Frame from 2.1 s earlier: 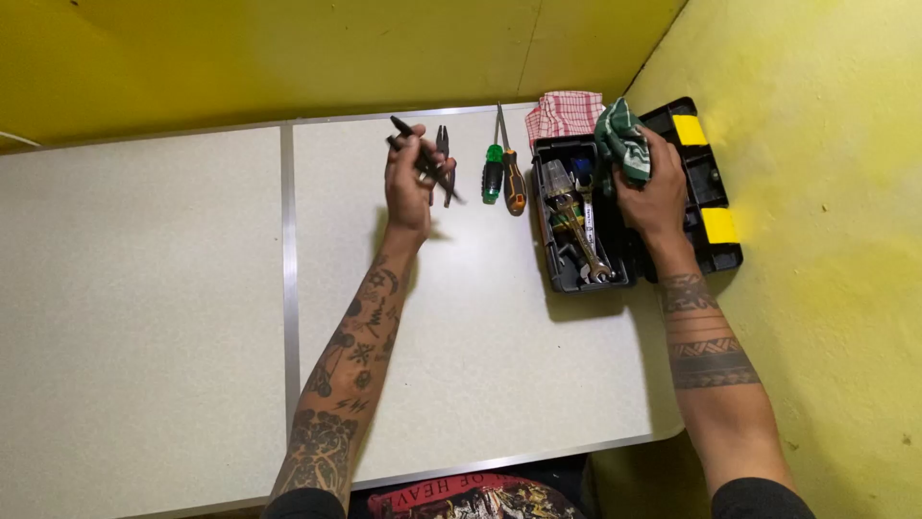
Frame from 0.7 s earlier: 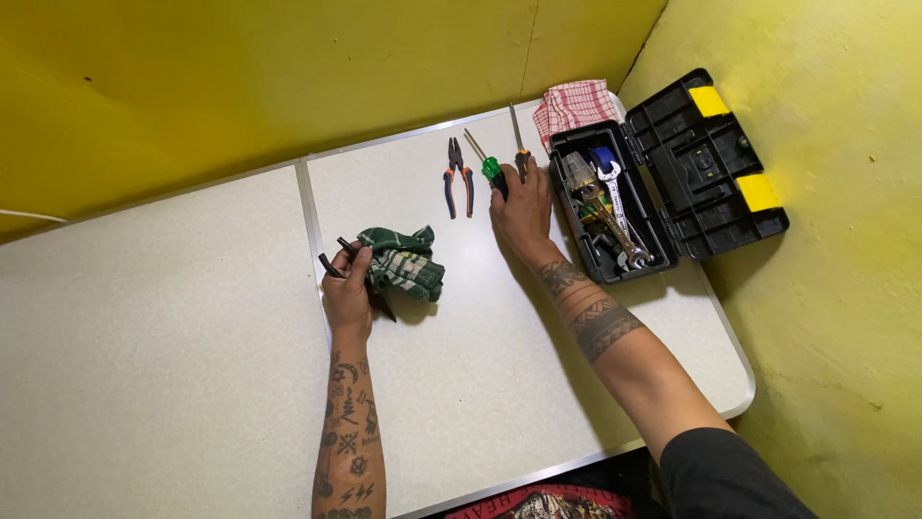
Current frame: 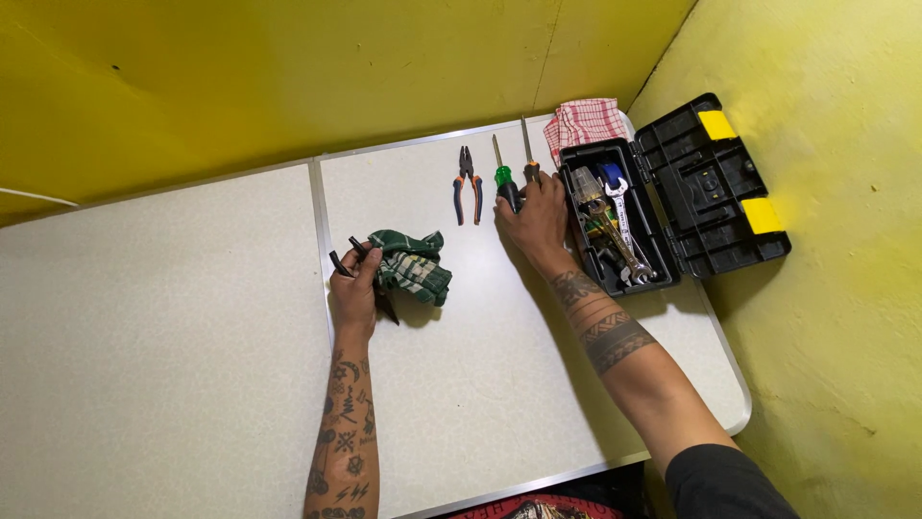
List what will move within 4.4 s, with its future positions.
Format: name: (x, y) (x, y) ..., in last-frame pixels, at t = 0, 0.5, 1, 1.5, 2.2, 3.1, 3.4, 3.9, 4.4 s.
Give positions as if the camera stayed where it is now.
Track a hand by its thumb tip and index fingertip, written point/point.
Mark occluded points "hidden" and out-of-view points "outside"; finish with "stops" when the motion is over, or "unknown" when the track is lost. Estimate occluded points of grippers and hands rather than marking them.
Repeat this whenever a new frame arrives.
black needle-nose pliers: (369, 280) (383, 282) (452, 275) (452, 257) (465, 297) (430, 277) (424, 254) (436, 269) (428, 262)
green and white checked cloth: (411, 267) (424, 266) (489, 262) (487, 277) (488, 261) (463, 258) (476, 238) (470, 241) (470, 245)
left hand: (383, 250)/(375, 244) (394, 249)/(388, 249) (418, 241)/(451, 231) (455, 250)/(443, 233) (479, 319)/(443, 286) (443, 283)/(434, 259) (438, 275)/(423, 263) (448, 283)/(438, 271) (436, 277)/(434, 270)
right hand: (497, 202)/(522, 197) (470, 228)/(493, 192) (489, 258)/(489, 228) (472, 293)/(473, 255) (482, 257)/(470, 240) (479, 278)/(461, 249) (489, 254)/(483, 215) (484, 266)/(478, 225) (484, 261)/(480, 221)

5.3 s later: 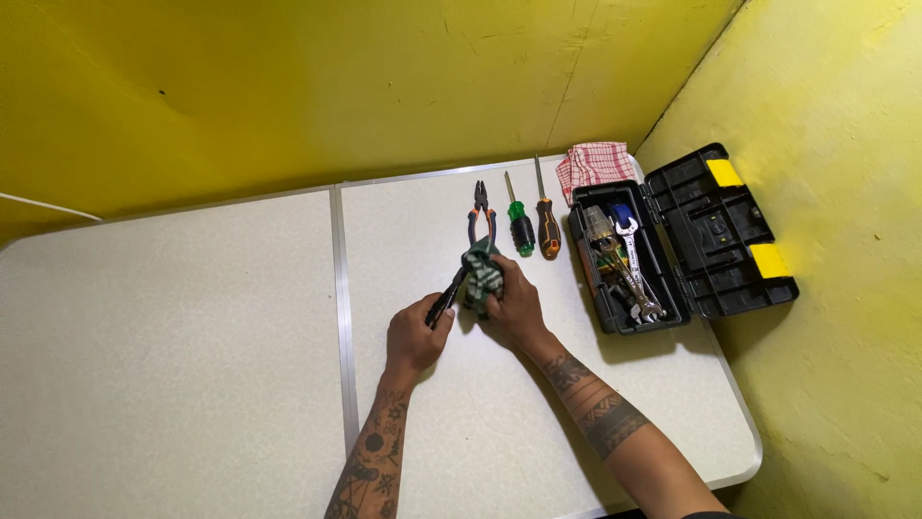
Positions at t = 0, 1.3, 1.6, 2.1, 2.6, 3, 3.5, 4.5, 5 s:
green and white checked cloth: (481, 275) (461, 288) (482, 268) (485, 264) (486, 260) (467, 282) (477, 273) (472, 284) (472, 287)
right hand: (491, 292)/(493, 259) (480, 312)/(473, 272) (498, 292)/(498, 251) (503, 287)/(495, 249) (503, 287)/(498, 245) (485, 301)/(475, 266) (493, 289)/(493, 266) (470, 296)/(478, 271) (481, 303)/(479, 274)

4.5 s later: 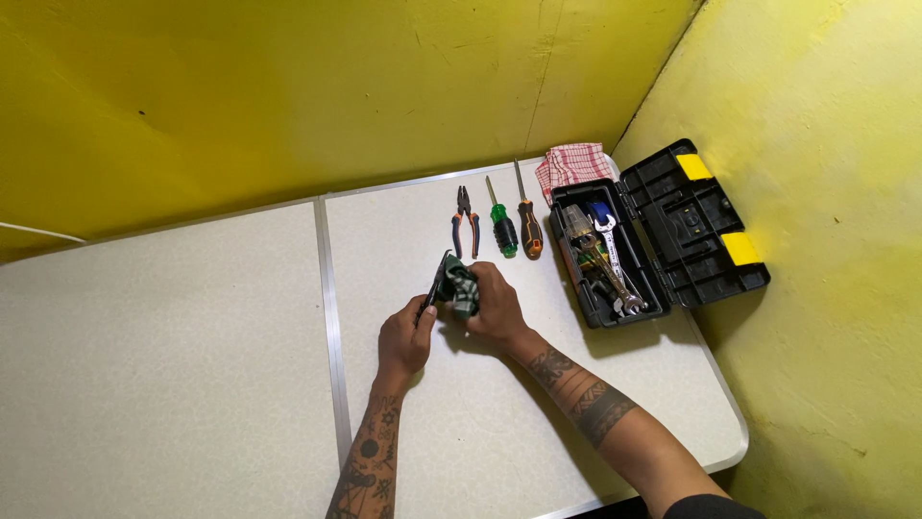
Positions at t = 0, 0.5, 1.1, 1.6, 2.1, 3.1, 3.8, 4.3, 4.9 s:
right hand: (457, 298)/(464, 272) (468, 304)/(465, 275) (465, 292)/(465, 269) (472, 286)/(474, 261) (462, 301)/(463, 273) (469, 293)/(467, 261) (459, 297)/(456, 266) (469, 297)/(457, 265) (467, 278)/(467, 262)

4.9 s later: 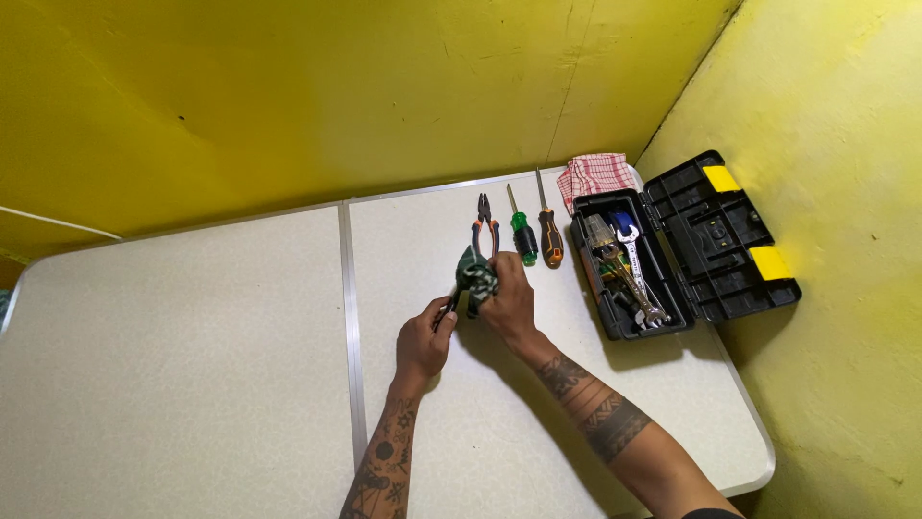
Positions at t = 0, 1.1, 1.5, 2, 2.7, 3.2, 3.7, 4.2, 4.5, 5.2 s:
green and white checked cloth: (475, 278) (505, 262) (467, 278) (471, 279) (468, 282) (468, 280) (473, 278) (469, 282) (486, 263) (474, 283)
left hand: (452, 317)/(456, 306) (468, 327)/(465, 309) (444, 314)/(448, 299) (449, 317)/(454, 303) (447, 313)/(451, 298) (450, 313)/(451, 299) (450, 315)/(451, 301) (452, 314)/(452, 298) (454, 320)/(454, 302) (464, 322)/(460, 306)
right hand: (484, 285)/(484, 269) (505, 277)/(520, 251) (473, 296)/(470, 259) (484, 302)/(476, 262) (487, 301)/(471, 267) (484, 301)/(472, 266) (491, 300)/(476, 262) (484, 303)/(471, 269) (499, 289)/(489, 251) (486, 306)/(481, 275)

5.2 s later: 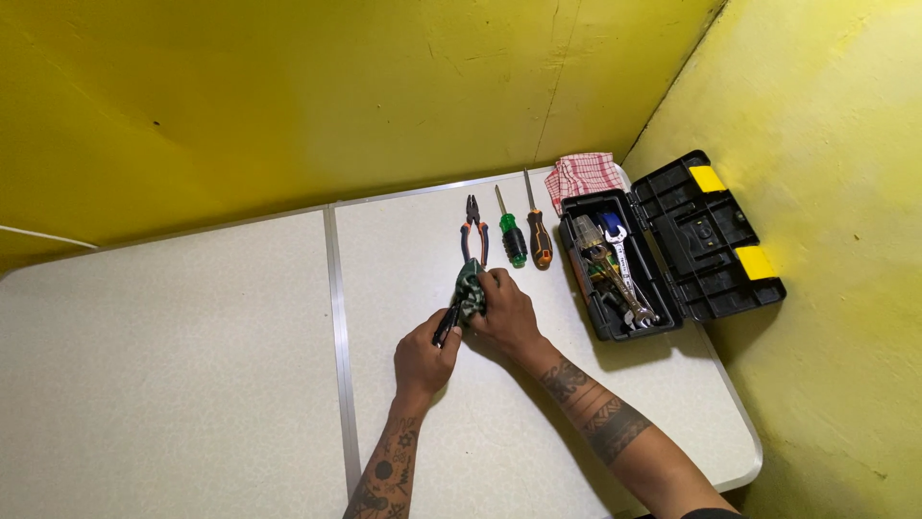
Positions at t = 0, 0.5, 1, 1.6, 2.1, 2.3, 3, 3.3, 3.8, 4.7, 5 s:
black needle-nose pliers: (448, 320) (448, 319) (446, 327) (443, 322) (447, 319) (448, 302) (439, 326) (450, 302) (445, 301) (443, 307) (435, 314)
green and white checked cloth: (470, 290) (466, 294) (466, 295) (467, 296) (473, 291) (491, 277) (460, 303) (489, 275) (484, 277) (472, 278) (462, 297)
left hand: (460, 331)/(456, 314) (461, 328)/(451, 310) (459, 327)/(451, 308) (452, 341)/(441, 304) (452, 336)/(444, 302) (450, 335)/(439, 303) stops
right hand: (482, 313)/(476, 282) (481, 313)/(473, 288) (468, 323)/(468, 291) (467, 321)/(462, 291) (466, 314)/(465, 288) (490, 292)/(482, 276) (462, 323)/(453, 303) (493, 290)/(491, 269) (486, 295)/(485, 271) (484, 305)/(472, 267) (481, 320)/(462, 286)

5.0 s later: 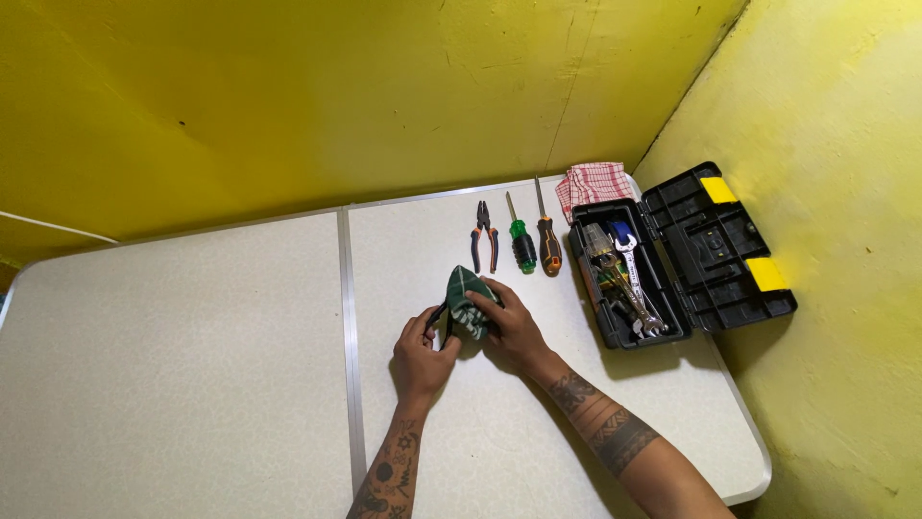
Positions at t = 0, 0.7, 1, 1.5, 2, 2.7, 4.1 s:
green and white checked cloth: (468, 301) (487, 281) (467, 300) (473, 290) (485, 281) (469, 302) (466, 305)
right hand: (486, 324)/(468, 290) (495, 302)/(487, 270) (481, 319)/(467, 288) (481, 311)/(472, 279) (497, 301)/(486, 272) (486, 322)/(471, 289) (477, 325)/(466, 295)

